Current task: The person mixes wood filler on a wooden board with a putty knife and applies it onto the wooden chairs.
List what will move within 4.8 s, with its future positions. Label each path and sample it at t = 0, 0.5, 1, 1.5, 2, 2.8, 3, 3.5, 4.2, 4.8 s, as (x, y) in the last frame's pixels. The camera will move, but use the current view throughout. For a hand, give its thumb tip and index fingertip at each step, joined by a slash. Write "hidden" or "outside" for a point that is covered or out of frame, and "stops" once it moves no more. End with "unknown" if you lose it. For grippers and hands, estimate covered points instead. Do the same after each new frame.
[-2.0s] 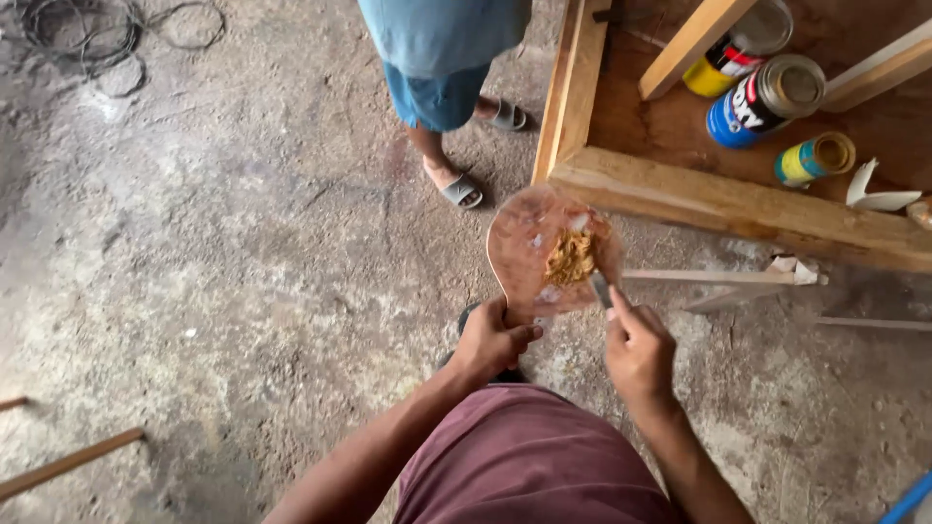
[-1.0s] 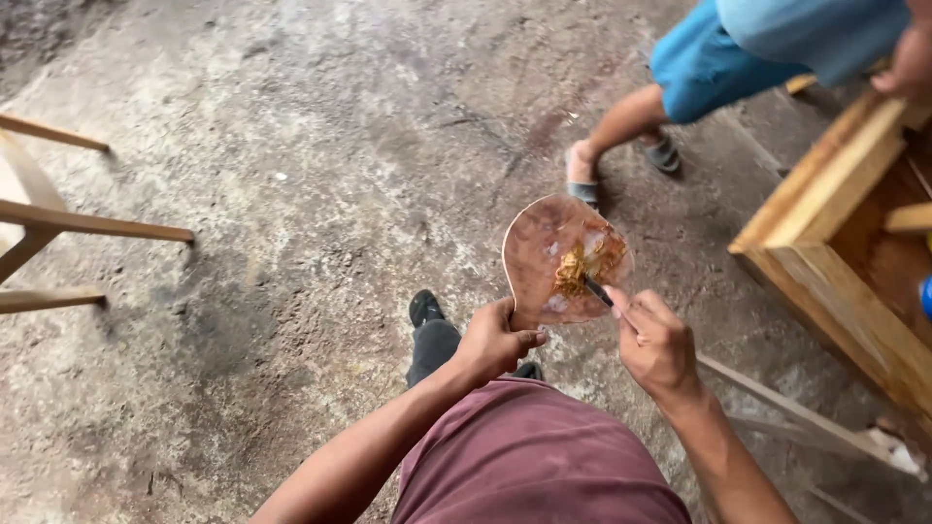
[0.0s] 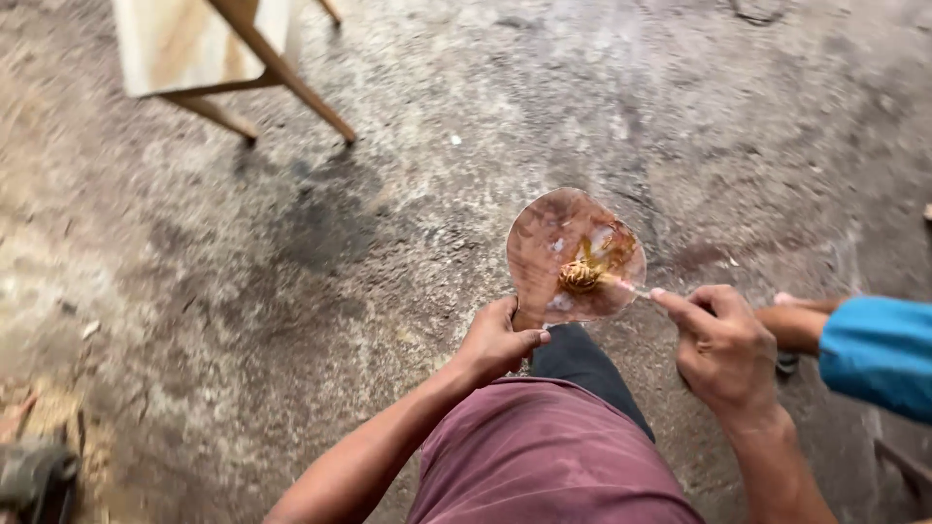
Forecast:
round wooden mixing board with filler: (574, 256) (523, 288) (438, 200) (331, 30) outside outside outside outside outside outside
metal putty knife: (635, 290) (561, 319) (488, 176) outside outside outside outside outside outside outside
left hand: (545, 335)/(534, 322) (489, 353)/(483, 342) (438, 263)/(433, 266) (344, 82)/(342, 91) outside outside outside outside outside outside
right hand: (685, 320)/(660, 294) (590, 351)/(573, 325) (518, 186)/(502, 170) outside outside outside outside outside outside outside

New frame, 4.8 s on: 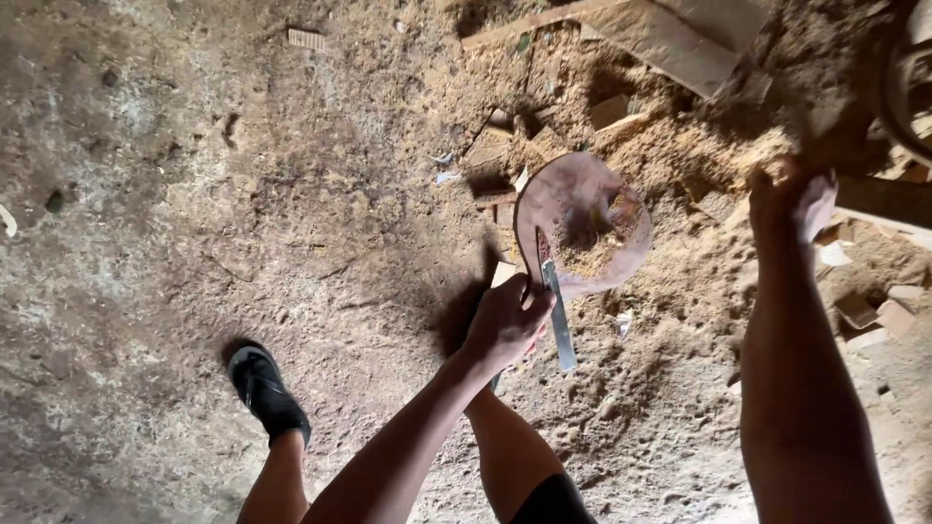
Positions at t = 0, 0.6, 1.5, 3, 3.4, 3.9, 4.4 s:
round wooden mixing board with filler: (582, 226) (536, 257) (208, 503) outside outside outside outside
metal putty knife: (556, 303) (521, 356) outside outside outside outside outside
left hand: (553, 296)/(550, 303) (517, 349)/(516, 356) outside outside outside outside outside
right hand: (758, 177)/(773, 161) (695, 282)/(693, 287) outside outside outside outside outside

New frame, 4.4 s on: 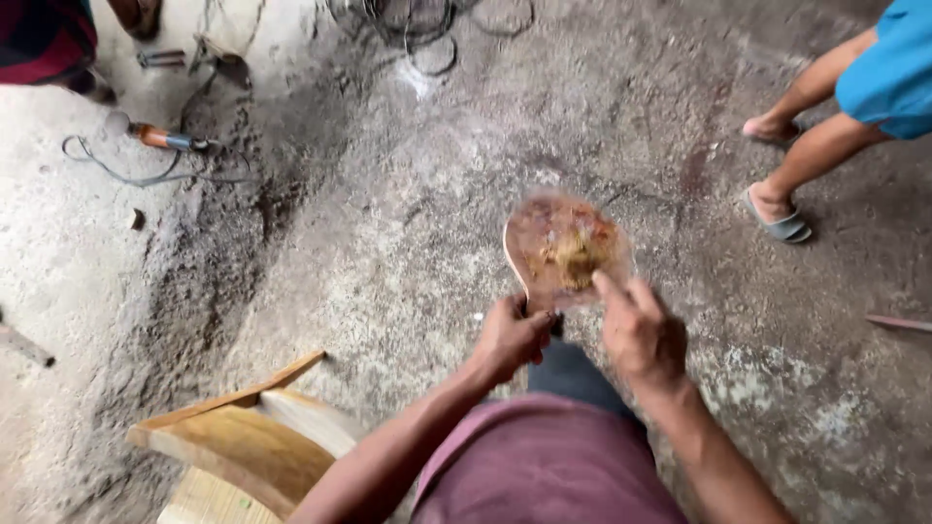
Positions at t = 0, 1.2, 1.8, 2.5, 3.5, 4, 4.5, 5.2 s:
round wooden mixing board with filler: (565, 250) outside outside outside outside outside outside outside
metal putty knife: (597, 274) outside outside outside outside outside outside outside
left hand: (548, 305)/(549, 309) outside outside outside outside outside outside outside
right hand: (613, 294)/(600, 276) outside outside outside outside outside outside outside

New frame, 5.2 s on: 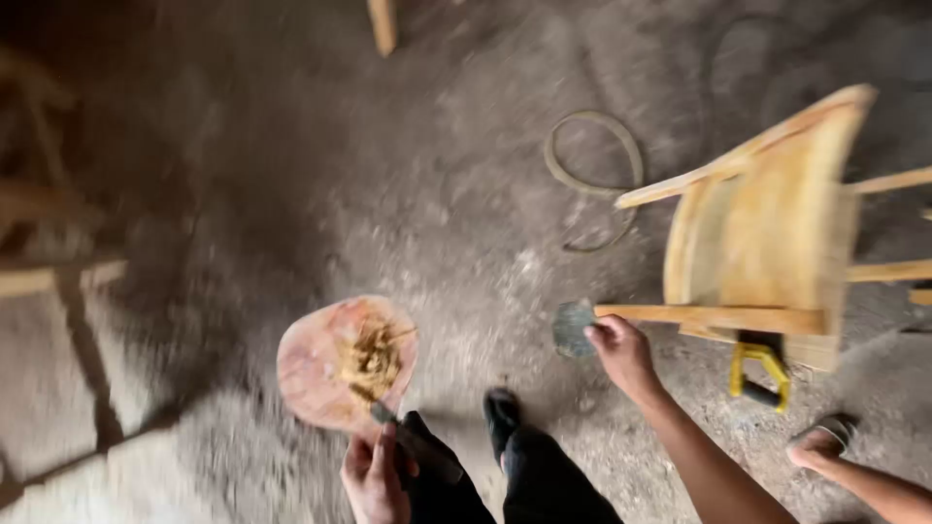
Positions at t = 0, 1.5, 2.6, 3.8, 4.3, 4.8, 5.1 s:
round wooden mixing board with filler: (348, 362) outside outside outside outside outside outside
metal putty knife: (400, 429) outside outside outside outside outside outside
left hand: (387, 428)/(390, 428) outside outside outside outside outside outside
right hand: (588, 334)/(594, 333) outside outside outside outside outside outside

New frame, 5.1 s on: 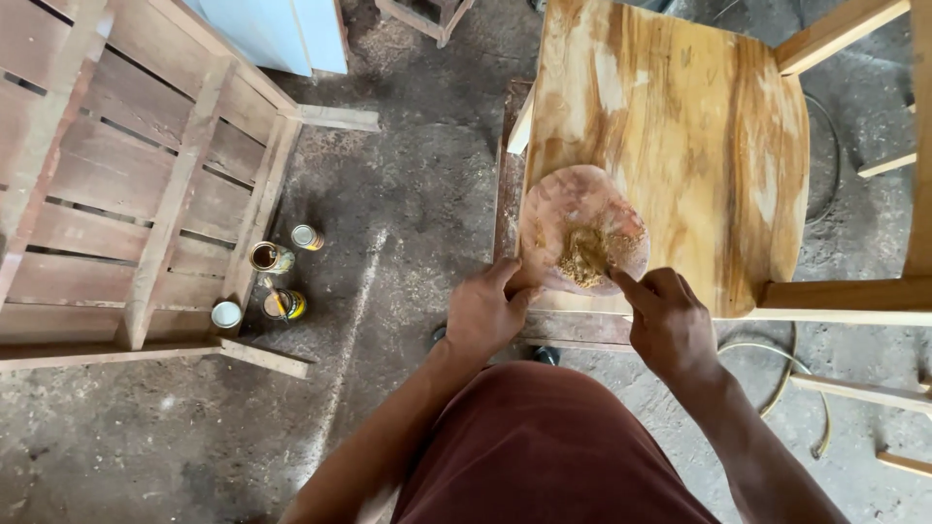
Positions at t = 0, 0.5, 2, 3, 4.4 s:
metal putty knife: (612, 271) (624, 281) (615, 274) (632, 288) (635, 268)
right hand: (640, 288)/(619, 273) (648, 295)/(628, 282) (640, 290)/(621, 277) (643, 301)/(644, 287) (654, 278)/(640, 270)

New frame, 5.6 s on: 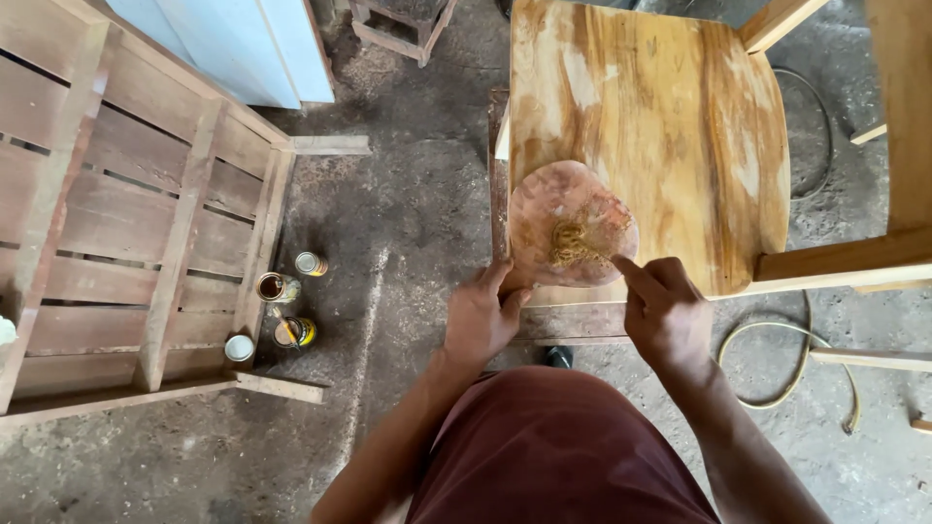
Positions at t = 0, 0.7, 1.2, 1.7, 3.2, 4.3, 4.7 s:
metal putty knife: (603, 258) (600, 262) (604, 256) (615, 275) hidden hidden hidden
round can lid: (239, 348) (239, 348) (239, 348) (239, 348) (226, 348) (261, 285) (258, 284)
left hand: (526, 294)/(512, 266) (524, 293)/(513, 265) (529, 290)/(513, 264) (442, 351)/(414, 317) (255, 345)/(250, 328) (284, 300)/(257, 287) (281, 297)/(251, 283)
right hand: (634, 278)/(619, 265) (644, 272)/(626, 268) (628, 278)/(612, 258) (591, 340)/(584, 324) (296, 390)/(298, 379) (298, 386)/(301, 376) (282, 356)/(296, 327)

